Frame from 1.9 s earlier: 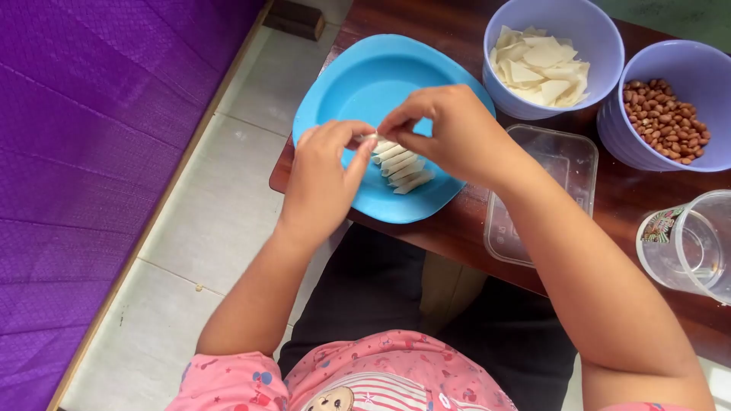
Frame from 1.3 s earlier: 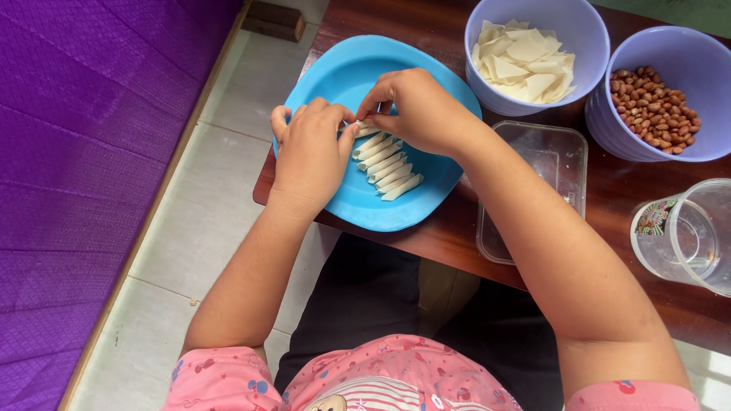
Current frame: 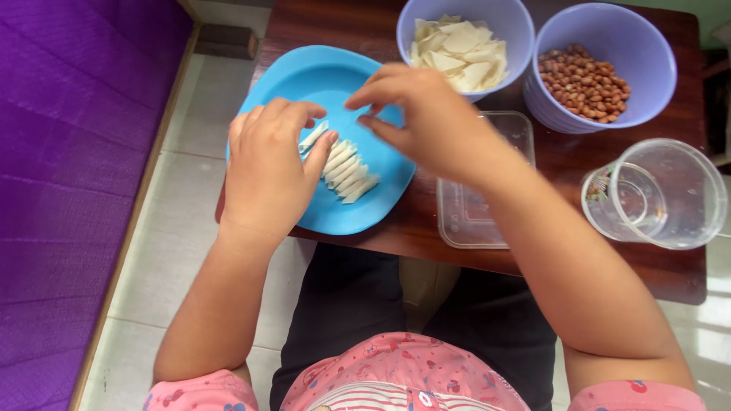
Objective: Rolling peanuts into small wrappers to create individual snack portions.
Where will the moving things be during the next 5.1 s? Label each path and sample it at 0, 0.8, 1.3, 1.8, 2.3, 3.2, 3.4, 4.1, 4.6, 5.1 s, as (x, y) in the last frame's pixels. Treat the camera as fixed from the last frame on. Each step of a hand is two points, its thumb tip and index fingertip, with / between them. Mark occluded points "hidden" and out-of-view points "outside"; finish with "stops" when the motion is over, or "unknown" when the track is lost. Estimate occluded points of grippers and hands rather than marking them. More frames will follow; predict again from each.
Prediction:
small white pastry wrapper: hidden hidden (481, 39) (526, 89) (508, 183) (501, 183) (503, 188) (497, 192) (493, 192) (482, 193)
left hand: (330, 134)/(323, 118) (446, 62)/(451, 65) (451, 51)/(443, 58) (547, 90)/(565, 28) (508, 177)/(521, 161) (507, 190)/(527, 156) (507, 195)/(528, 179) (496, 194)/(509, 192) (489, 191)/(508, 192) (469, 189)/(504, 175)
right hand: (361, 125)/(345, 110) (500, 67)/(498, 76) (510, 31)/(498, 22) (571, 81)/(549, 58) (524, 189)/(537, 159) (517, 196)/(533, 166) (522, 197)/(550, 157) (538, 193)/(533, 193) (523, 191)/(518, 183) (514, 195)/(510, 178)

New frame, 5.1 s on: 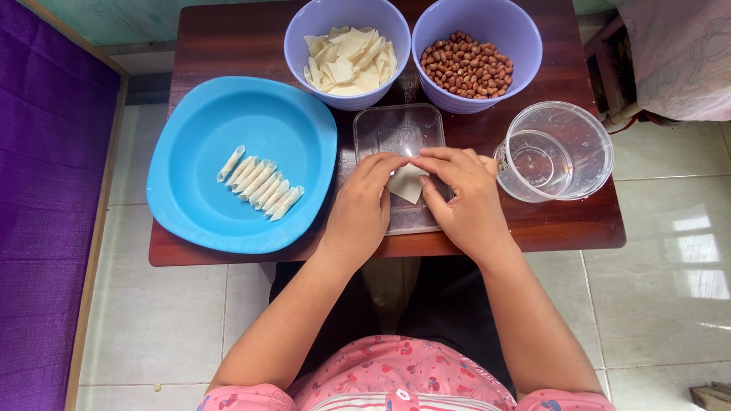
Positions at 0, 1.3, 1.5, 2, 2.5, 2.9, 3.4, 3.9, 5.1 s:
left hand: (383, 181)/(409, 162) (393, 183)/(401, 175) (397, 194)/(402, 186) (409, 196)/(411, 183) (451, 75)/(459, 70) (456, 73)/(462, 77) (452, 78)/(460, 78) (454, 74)/(460, 73) (401, 207)/(402, 193)
right hand: (420, 178)/(411, 163) (412, 190)/(409, 182) (414, 185)/(414, 184) (423, 184)/(419, 182) (491, 81)/(496, 105) (491, 75)/(488, 92) (480, 82)/(493, 95) (503, 70)/(486, 84) (413, 192)/(407, 189)

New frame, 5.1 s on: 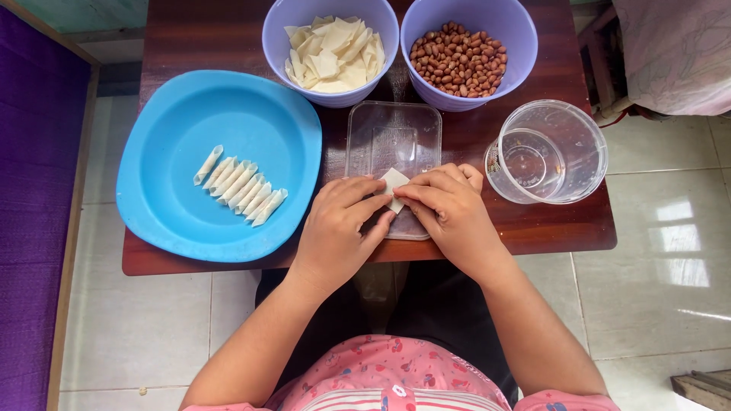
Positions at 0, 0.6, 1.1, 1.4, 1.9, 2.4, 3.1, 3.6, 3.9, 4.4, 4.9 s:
right hand: (404, 197)/(397, 193) (398, 204)/(395, 200) (400, 212)/(395, 200) (398, 216)/(396, 199) (400, 210)/(395, 197) stops

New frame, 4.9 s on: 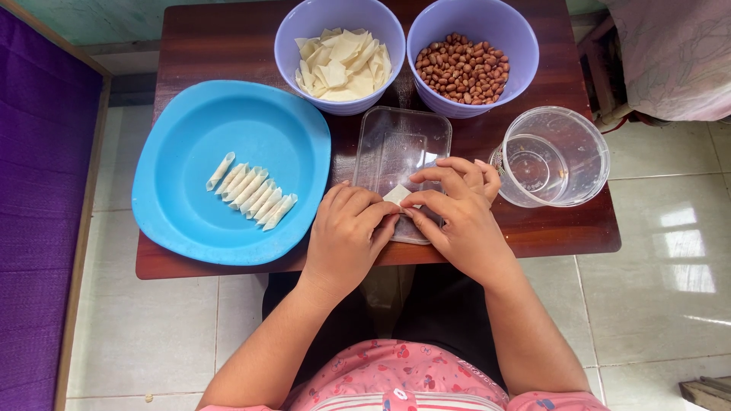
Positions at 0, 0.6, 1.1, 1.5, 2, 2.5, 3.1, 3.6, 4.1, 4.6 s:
right hand: (406, 209)/(406, 207) (405, 215)/(410, 208) (403, 216)/(410, 209) (403, 215)/(410, 208) (402, 214)/(409, 209) (404, 209)/(410, 206) (404, 207)/(409, 203) (405, 207)/(409, 204) (433, 214)/(430, 191) (515, 186)/(534, 180)

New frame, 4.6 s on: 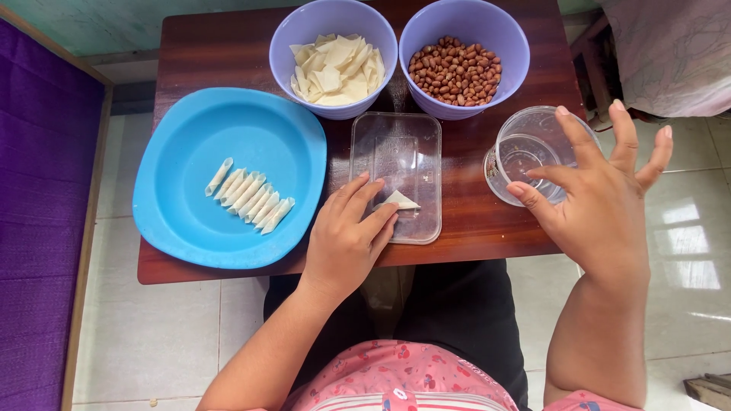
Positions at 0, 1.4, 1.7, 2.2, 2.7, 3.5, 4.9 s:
right hand: (507, 186)/(528, 180) (419, 208)/(394, 201) (420, 205)/(397, 199) (420, 205)/(403, 202) (418, 212)/(393, 200) (394, 207)/(400, 202) (396, 207)/(397, 204)

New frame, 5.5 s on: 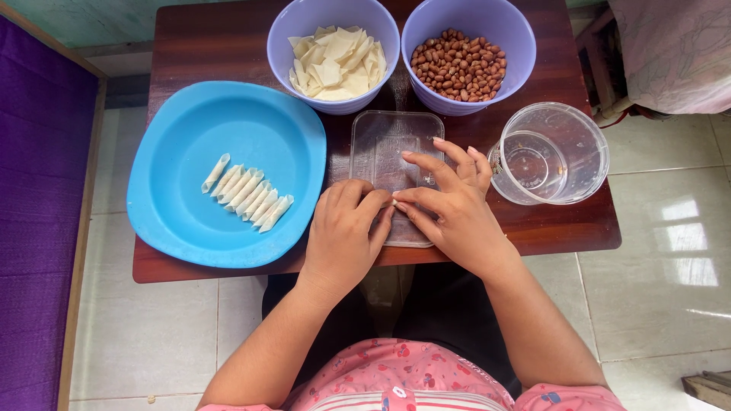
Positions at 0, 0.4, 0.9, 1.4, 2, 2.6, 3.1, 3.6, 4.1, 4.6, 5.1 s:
small white pastry wrapper: (394, 202) (393, 202) (392, 207) (399, 206) (397, 207) (393, 208) (397, 209) (399, 209) (394, 215) (267, 211) (203, 160)
left hand: (388, 208)/(388, 201) (390, 209)/(385, 202) (393, 214)/(396, 196) (396, 213)/(390, 202) (397, 216)/(392, 206) (396, 215)/(393, 206) (396, 217)/(392, 208) (397, 218)/(395, 203) (393, 223)/(391, 212) (268, 216)/(267, 208) (197, 163)/(202, 161)
right hand: (397, 204)/(399, 199) (397, 205)/(400, 200) (401, 210)/(402, 205) (404, 216)/(403, 197) (406, 213)/(403, 212) (406, 211)/(402, 209) (403, 215)/(402, 206) (405, 212)/(407, 207) (400, 220)/(402, 211) (275, 217)/(276, 208) (209, 159)/(211, 156)

